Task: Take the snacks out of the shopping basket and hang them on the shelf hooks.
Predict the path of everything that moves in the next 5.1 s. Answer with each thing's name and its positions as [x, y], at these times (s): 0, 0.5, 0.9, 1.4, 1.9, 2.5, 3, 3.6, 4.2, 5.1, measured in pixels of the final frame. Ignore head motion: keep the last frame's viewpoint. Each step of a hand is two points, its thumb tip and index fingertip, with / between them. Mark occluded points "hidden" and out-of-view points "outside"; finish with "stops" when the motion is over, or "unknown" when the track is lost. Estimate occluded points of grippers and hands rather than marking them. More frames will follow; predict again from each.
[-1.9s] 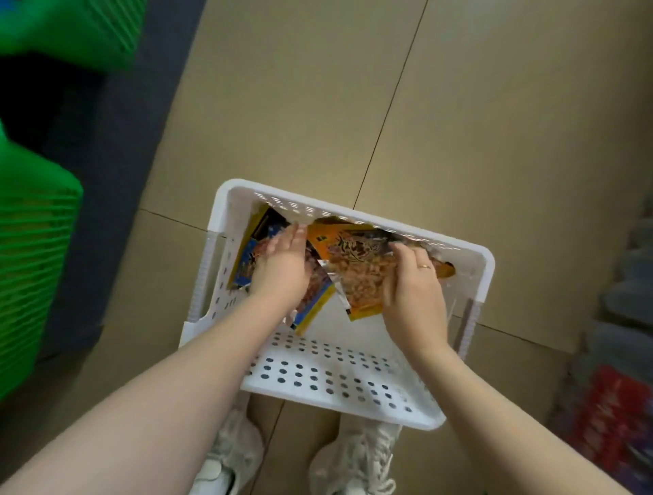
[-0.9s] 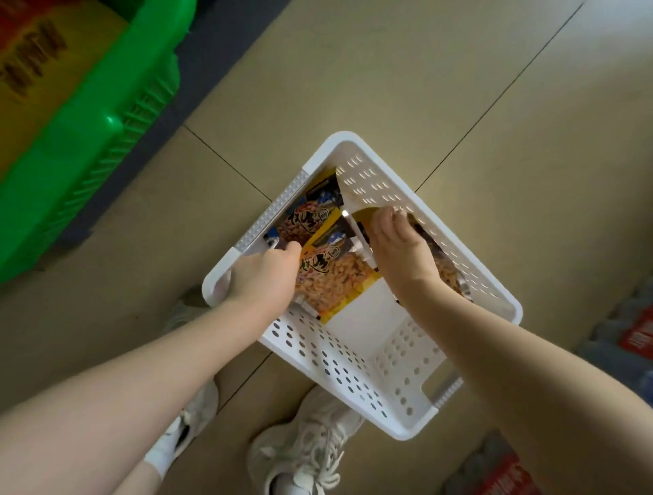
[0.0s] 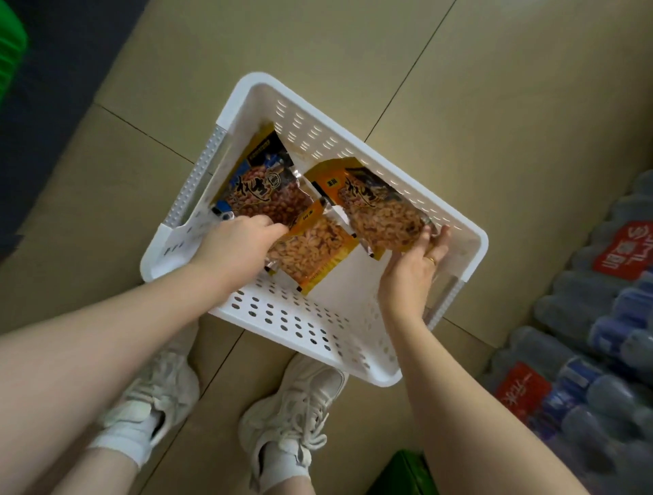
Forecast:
orange peanut packet: [374, 207] [375, 209] [362, 221] [335, 218] hidden hidden hidden hidden hidden hidden
orange peanut packet: [309, 248] [316, 249] [297, 245] [278, 260] hidden hidden hidden hidden hidden hidden
left hand: [257, 236]/[285, 218] [269, 235]/[290, 220] [247, 228]/[261, 223] [257, 233]/[250, 230] unknown
right hand: [405, 260]/[433, 220] [401, 259]/[431, 221] [354, 246]/[390, 240] [338, 228]/[341, 238] unknown

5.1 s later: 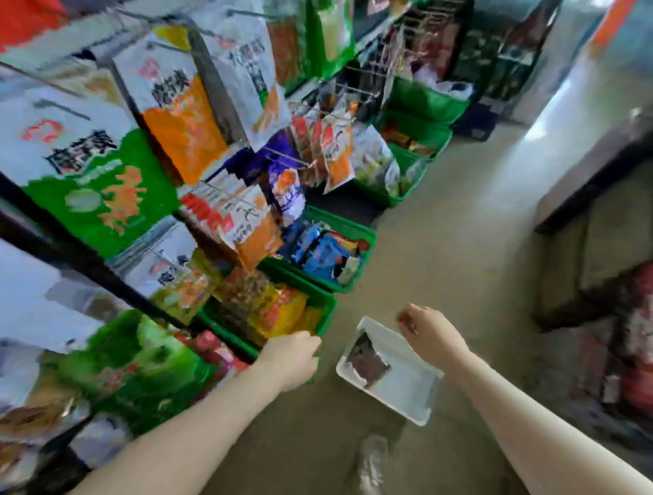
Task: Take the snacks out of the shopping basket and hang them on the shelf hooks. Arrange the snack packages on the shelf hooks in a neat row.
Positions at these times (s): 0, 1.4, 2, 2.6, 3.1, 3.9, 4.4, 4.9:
blue peanut packet: [366, 359] [373, 359] [402, 283] [16, 336] hidden hidden outside outside
left hand: [319, 352]/[312, 347] [350, 354]/[346, 348] [353, 308]/[355, 306] outside unknown
right hand: [402, 320]/[402, 325] [376, 364]/[377, 362] [408, 299]/[415, 295] [10, 371]/[64, 374] unknown

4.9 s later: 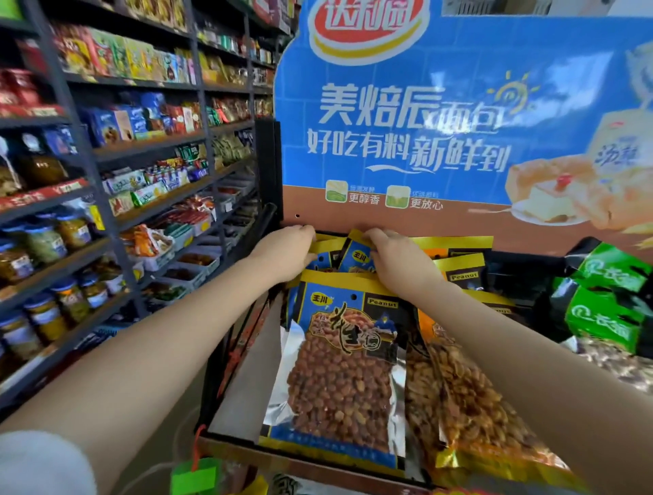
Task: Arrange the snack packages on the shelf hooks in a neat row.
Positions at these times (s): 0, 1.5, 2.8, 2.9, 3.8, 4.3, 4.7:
blue peanut packet: hidden hidden hidden hidden hidden [329, 262] [351, 254]
blue peanut packet: [357, 255] [382, 262] [364, 265] [351, 254] [327, 252] [356, 234] [356, 234]
blue peanut packet: [324, 252] [337, 204] [306, 217] stops
left hand: [314, 252]/[310, 238] [295, 177]/[292, 182] [310, 258]/[328, 233] [315, 279]/[314, 247] [299, 301]/[283, 307] [306, 274]/[303, 288] [331, 341]/[313, 328]
right hand: [377, 251]/[366, 232] [374, 232]/[374, 232] [365, 247]/[368, 237] [347, 224]/[353, 215] [335, 221]/[317, 201] [345, 258]/[356, 280] [353, 230]/[361, 242]

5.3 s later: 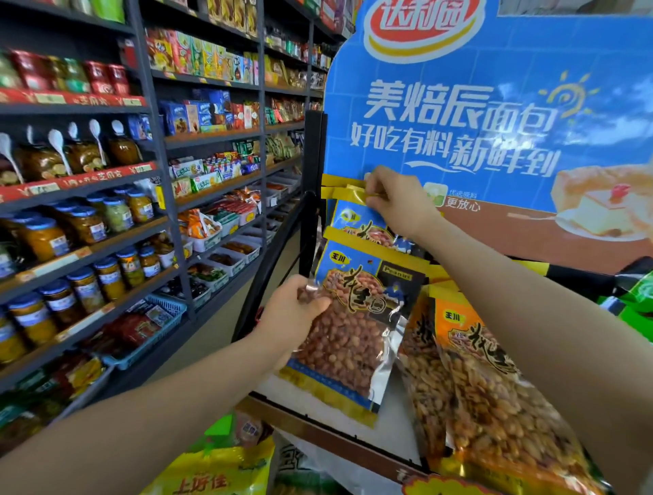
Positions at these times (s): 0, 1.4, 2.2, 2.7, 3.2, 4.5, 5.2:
orange peanut packet: [505, 398] [505, 398] [505, 398] [497, 394] [510, 399] [498, 342] [479, 331]
orange peanut packet: [423, 378] [423, 378] [423, 378] [423, 378] [482, 306] [514, 254] [498, 249]
blue peanut packet: [352, 322] [357, 300] [357, 299] [345, 304] stops
blue peanut packet: [352, 196] [379, 198] [390, 204] stops
orange peanut packet: [503, 258] [503, 258] [503, 258] [503, 258] [503, 258] [492, 212] [506, 212]
left hand: [327, 291]/[323, 291] [373, 330]/[332, 243] [376, 327]/[322, 255] [403, 354]/[398, 357] [512, 378]/[448, 330] [512, 405]/[478, 312] [583, 389]/[565, 335]
right hand: [372, 196]/[371, 193] [365, 184]/[375, 178] [396, 242]/[391, 235] [466, 303]/[467, 303] [471, 302]/[473, 280] [517, 223]/[508, 212] [638, 257]/[639, 236]

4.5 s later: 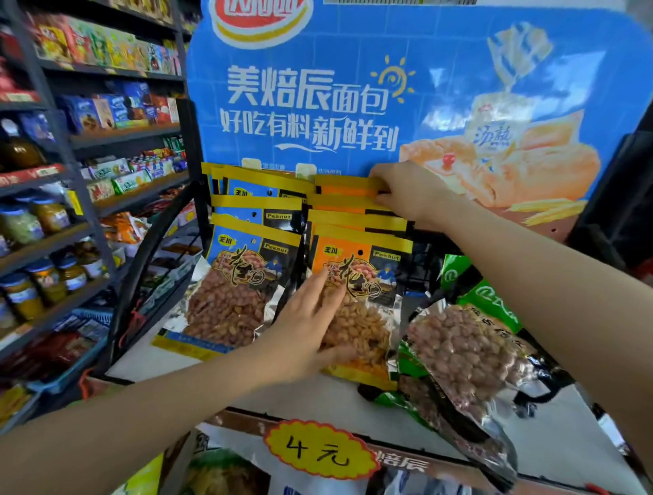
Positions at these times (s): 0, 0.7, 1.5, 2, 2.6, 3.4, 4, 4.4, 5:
orange peanut packet: [347, 186] [364, 186] stops
green and black peanut packet: [471, 347] [471, 347] [481, 352] [462, 341] [459, 360] [477, 335] [481, 362] [469, 362] [465, 380]
green and black peanut packet: [459, 270] [459, 270] [495, 224] [491, 243] [504, 260] [501, 246] [501, 246] [501, 246] [486, 251]
left hand: [359, 352]/[346, 277] [407, 328]/[405, 287] [449, 226]/[450, 229] [457, 232]/[458, 243] [480, 253]/[463, 255] [433, 282]/[422, 280] [417, 283]/[438, 284] [448, 303]/[439, 282] [446, 310]/[449, 295]
right hand: [377, 195]/[372, 186] [460, 214]/[463, 197] [522, 295]/[551, 303] [502, 291]/[481, 267] [530, 323]/[543, 326] [525, 277]/[520, 278] [516, 279]/[530, 293] [491, 294]/[499, 298] [478, 280]/[475, 263]

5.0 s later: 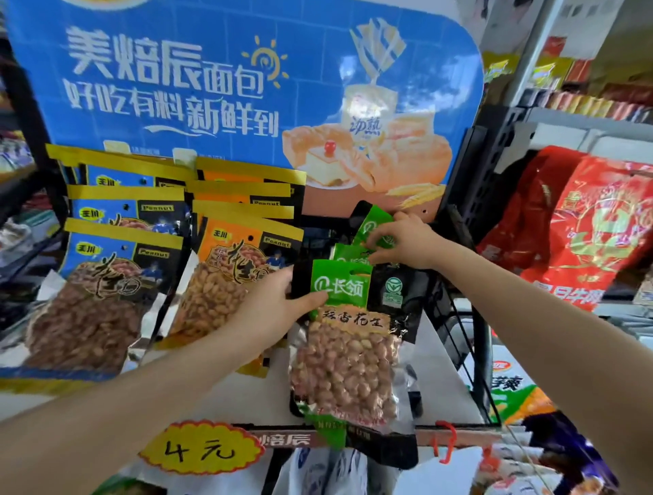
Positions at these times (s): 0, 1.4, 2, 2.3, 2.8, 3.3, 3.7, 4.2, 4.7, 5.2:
green and black peanut packet: [350, 352] [344, 355] [366, 331] [363, 331] [389, 317] [388, 336] [400, 336] stops
green and black peanut packet: [372, 233] [386, 246] [379, 225] [380, 222] [382, 223] [382, 223] [380, 220] [379, 223] [389, 227] [389, 228]
left hand: [329, 290]/[331, 276] [329, 287]/[326, 278] [354, 278]/[325, 252] [367, 342]/[315, 274] [376, 370]/[326, 296] [377, 354]/[329, 292] [384, 348]/[338, 282] [386, 349]/[320, 268] [385, 352]/[345, 278] [402, 327]/[344, 244]
right hand: [366, 259]/[365, 245] [383, 229]/[387, 224] [361, 212]/[359, 173] [400, 197]/[416, 172] [421, 238]/[418, 245] [427, 267]/[425, 267] [432, 235]/[425, 236] [413, 232]/[411, 212] [405, 198]/[408, 196] [374, 192]/[388, 213]

